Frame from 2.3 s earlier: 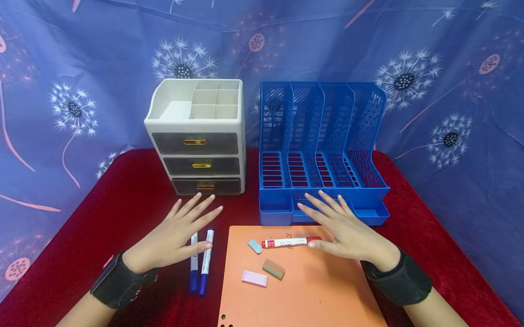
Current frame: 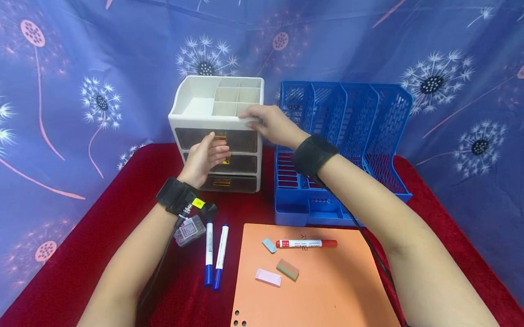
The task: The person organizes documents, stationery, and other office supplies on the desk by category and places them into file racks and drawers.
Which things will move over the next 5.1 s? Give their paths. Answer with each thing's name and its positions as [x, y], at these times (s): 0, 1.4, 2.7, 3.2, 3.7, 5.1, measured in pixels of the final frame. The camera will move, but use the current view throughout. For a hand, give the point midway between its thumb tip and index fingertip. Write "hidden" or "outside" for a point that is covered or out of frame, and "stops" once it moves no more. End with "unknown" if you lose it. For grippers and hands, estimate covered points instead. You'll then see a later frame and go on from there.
translucent top drawer with gold handle: [218, 140] [216, 153] [214, 167] stops
white marker with blue cap: [221, 257] [221, 257] [221, 257] [221, 257] [221, 257] [235, 254]
left hand: [224, 138] [220, 159] [218, 182] [227, 202] [237, 248] [236, 253]

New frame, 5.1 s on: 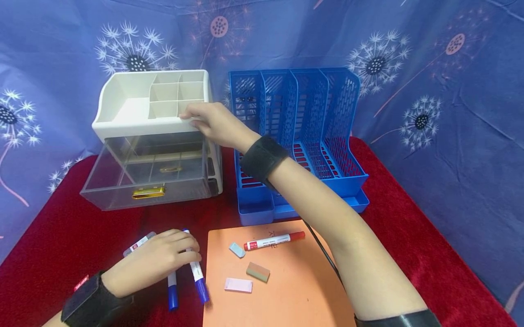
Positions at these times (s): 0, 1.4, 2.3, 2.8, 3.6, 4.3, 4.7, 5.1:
white marker with blue cap: [196, 268] [158, 162] [159, 176] [158, 179] [157, 181] [154, 198] stops
left hand: [194, 269] [150, 164] [151, 176] [152, 182] [151, 180] [132, 171] [134, 170] [156, 189]

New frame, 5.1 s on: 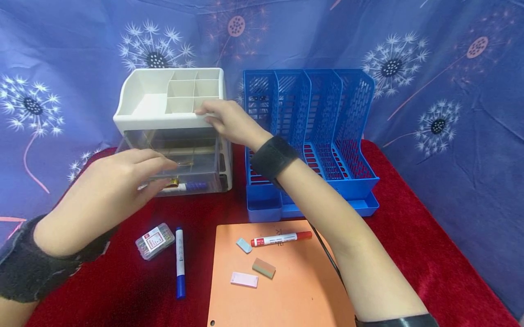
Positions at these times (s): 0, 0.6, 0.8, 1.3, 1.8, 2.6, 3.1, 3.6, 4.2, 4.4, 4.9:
white marker with blue cap: [180, 263] [180, 263] [180, 263] [180, 263] [180, 263] [184, 262] [185, 261] [188, 257] [188, 242] [185, 230] [175, 204]
left hand: [173, 179] [197, 216] [202, 234] [198, 249] [195, 255] [189, 270] [188, 267] [191, 263] [197, 246] [188, 237] [177, 207]

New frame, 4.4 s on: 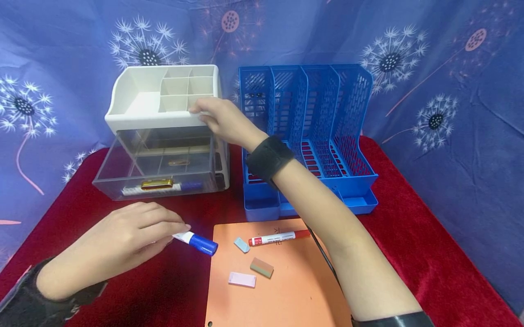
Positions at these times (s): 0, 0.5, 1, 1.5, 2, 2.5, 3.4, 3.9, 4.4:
white marker with blue cap: [178, 235] [168, 209] [161, 188] [157, 172] [157, 162] [159, 155] [167, 163] [167, 168] [168, 172]
left hand: [182, 241] [170, 211] [158, 191] [158, 173] [155, 163] [160, 157] [169, 165] [168, 169] [168, 171]

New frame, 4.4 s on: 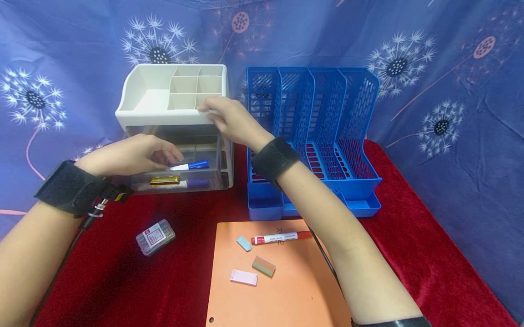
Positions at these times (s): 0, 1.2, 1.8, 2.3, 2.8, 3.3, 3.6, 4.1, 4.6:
white marker with red cap: [282, 237] [282, 237] [282, 237] [282, 237] [282, 237] [296, 233] [289, 231] [285, 230] [281, 229]
left hand: [176, 166] [169, 156] [227, 204] [268, 248] [290, 246] [293, 238] [287, 231] [287, 230] [281, 228]

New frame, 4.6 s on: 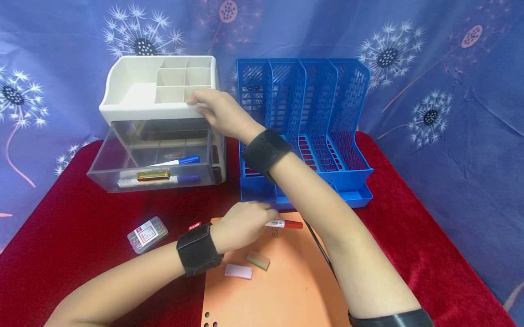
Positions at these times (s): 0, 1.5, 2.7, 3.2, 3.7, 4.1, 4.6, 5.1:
white marker with red cap: [272, 223] [186, 159] [155, 142] [157, 145] [159, 151] stops
left hand: [274, 223] [183, 160] [156, 145] [157, 148] [158, 152] [156, 152] [159, 151] [152, 143]

